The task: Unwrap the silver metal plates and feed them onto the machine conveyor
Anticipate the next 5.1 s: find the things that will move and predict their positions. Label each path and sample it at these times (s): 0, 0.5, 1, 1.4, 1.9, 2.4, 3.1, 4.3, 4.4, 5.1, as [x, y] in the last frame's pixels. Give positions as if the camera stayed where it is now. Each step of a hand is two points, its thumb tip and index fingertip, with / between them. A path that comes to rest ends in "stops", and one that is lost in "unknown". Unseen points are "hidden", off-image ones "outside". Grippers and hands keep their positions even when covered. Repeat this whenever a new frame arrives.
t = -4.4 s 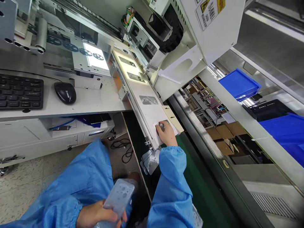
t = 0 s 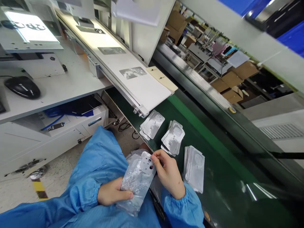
silver metal plate: [140, 177] [158, 92] [152, 91] [147, 85] stops
silver metal plate: hidden [128, 171] [127, 166] [128, 164] [154, 123] stops
clear plastic sleeve: [137, 184] [124, 175] [124, 169] [125, 169] [127, 180] [135, 194] hidden hidden hidden hidden
silver metal plate: hidden hidden hidden hidden hidden hidden [196, 168] [139, 166] [141, 165] [142, 167]
clear plastic sleeves: hidden hidden hidden hidden hidden hidden [196, 172] [134, 167] [136, 166] [137, 170]
left hand: [133, 196]/[139, 195] [122, 189]/[132, 186] [122, 184]/[132, 179] [124, 179]/[132, 176] [128, 183]/[136, 179] [141, 196]/[149, 178] [149, 202]/[148, 198] [135, 154]/[135, 152] [135, 153]/[135, 150] [126, 153]/[131, 147]
right hand: [152, 157]/[151, 161] [171, 80]/[171, 82] [146, 94]/[148, 91] [139, 119]/[137, 117] [165, 113]/[163, 115] [142, 183]/[137, 179] [206, 174]/[208, 177] [141, 168]/[137, 164] [143, 167]/[140, 164] [144, 167]/[143, 159]

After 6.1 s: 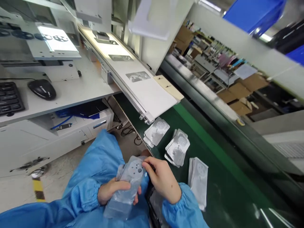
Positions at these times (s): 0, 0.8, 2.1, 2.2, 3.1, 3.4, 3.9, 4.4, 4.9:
silver metal plate: [128, 182] [155, 99] [153, 90] stops
silver metal plate: hidden [113, 168] [158, 132] [156, 131] [154, 132] [154, 132] hidden hidden hidden
silver metal plate: hidden hidden [125, 179] [124, 179] [169, 117] [168, 127] [157, 131] stops
clear plastic sleeves: [124, 190] [114, 172] [123, 183] [122, 183] [124, 194] [121, 193] [136, 200] hidden hidden
left hand: [132, 183]/[141, 190] [119, 170]/[127, 172] [131, 175]/[138, 182] [132, 173]/[139, 180] [132, 194]/[138, 195] [129, 188]/[134, 191] [148, 193]/[152, 185] [155, 204]/[152, 200] [155, 196]/[153, 195]
right hand: [142, 162]/[140, 170] [157, 99]/[158, 96] [171, 121]/[170, 122] [163, 123]/[162, 122] [184, 107]/[182, 108] [174, 115]/[176, 117] [143, 196]/[141, 181] [209, 202]/[206, 208] [220, 195]/[219, 196]

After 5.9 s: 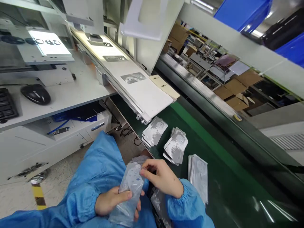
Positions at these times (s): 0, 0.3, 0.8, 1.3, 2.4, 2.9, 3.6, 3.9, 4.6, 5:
silver metal plate: [131, 187] [152, 112] [151, 92] stops
silver metal plate: hidden [127, 183] [125, 178] [138, 167] [155, 131] stops
clear plastic sleeve: [128, 194] [123, 188] [122, 180] [129, 183] hidden hidden hidden hidden hidden hidden
silver metal plate: hidden hidden hidden hidden [198, 179] [208, 183] [221, 192] [149, 174] [129, 187] [165, 106]
clear plastic sleeve: hidden hidden hidden hidden [198, 181] [207, 186] [217, 195] [146, 177] [127, 192] [123, 187]
left hand: [131, 192]/[141, 194] [124, 187]/[136, 186] [121, 184]/[133, 184] [132, 185]/[140, 184] [146, 202]/[145, 191] [146, 195]/[147, 193] [158, 198]/[158, 197] [159, 165]/[164, 164] [133, 191]/[141, 194] [128, 186]/[137, 187]
right hand: [139, 170]/[140, 174] [167, 104]/[167, 107] [168, 96]/[169, 95] [146, 145]/[147, 149] [180, 207]/[180, 210] [210, 183]/[212, 188] [223, 194]/[223, 195] [152, 185]/[153, 173] [136, 167]/[139, 171] [180, 97]/[179, 101]

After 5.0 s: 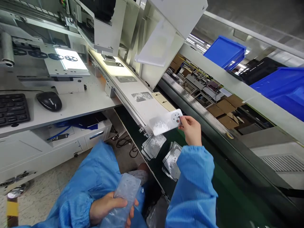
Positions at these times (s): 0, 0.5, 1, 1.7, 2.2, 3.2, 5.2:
silver metal plate: [166, 122] [157, 114] [152, 106] [152, 107] [135, 88] stops
silver metal plate: [123, 198] [122, 191] [124, 191] [125, 189] [128, 189] [155, 144] [153, 145]
clear plastic sleeve: [122, 202] [121, 193] [123, 193] [124, 191] [127, 193] [130, 196] hidden
left hand: [129, 201]/[136, 203] [124, 194]/[132, 196] [128, 195]/[135, 197] [128, 195]/[135, 197] [134, 190]/[142, 193] [135, 202]/[139, 201] unknown
right hand: [179, 116]/[179, 119] [168, 107]/[168, 109] [151, 108]/[153, 106] [152, 110]/[153, 107] [139, 163]/[138, 160] [165, 145]/[163, 139] [215, 205]/[207, 208]

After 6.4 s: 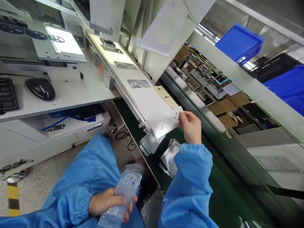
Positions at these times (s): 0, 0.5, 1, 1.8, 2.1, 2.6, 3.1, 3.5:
silver metal plate: [166, 122] [157, 108] [152, 105] [151, 101] stops
silver metal plate: [123, 195] [122, 186] [121, 183] [150, 158] [156, 139] [151, 139] stops
clear plastic sleeve: [121, 200] [119, 188] [119, 185] [124, 204] [122, 203] [132, 218] hidden hidden
plastic-wrapped silver plates: hidden hidden hidden hidden hidden [189, 193] [189, 193] [197, 202]
left hand: [128, 203]/[136, 200] [123, 193]/[132, 191] [124, 189]/[131, 189] [132, 209]/[137, 210] [134, 198]/[140, 187] [144, 218]/[149, 202] outside/[147, 213] [144, 227]/[146, 212]
right hand: [177, 113]/[177, 116] [160, 104]/[162, 101] [148, 104]/[150, 102] [157, 140]/[156, 142] [165, 129]/[163, 129] [148, 205]/[143, 191] outside [206, 206]/[202, 210]

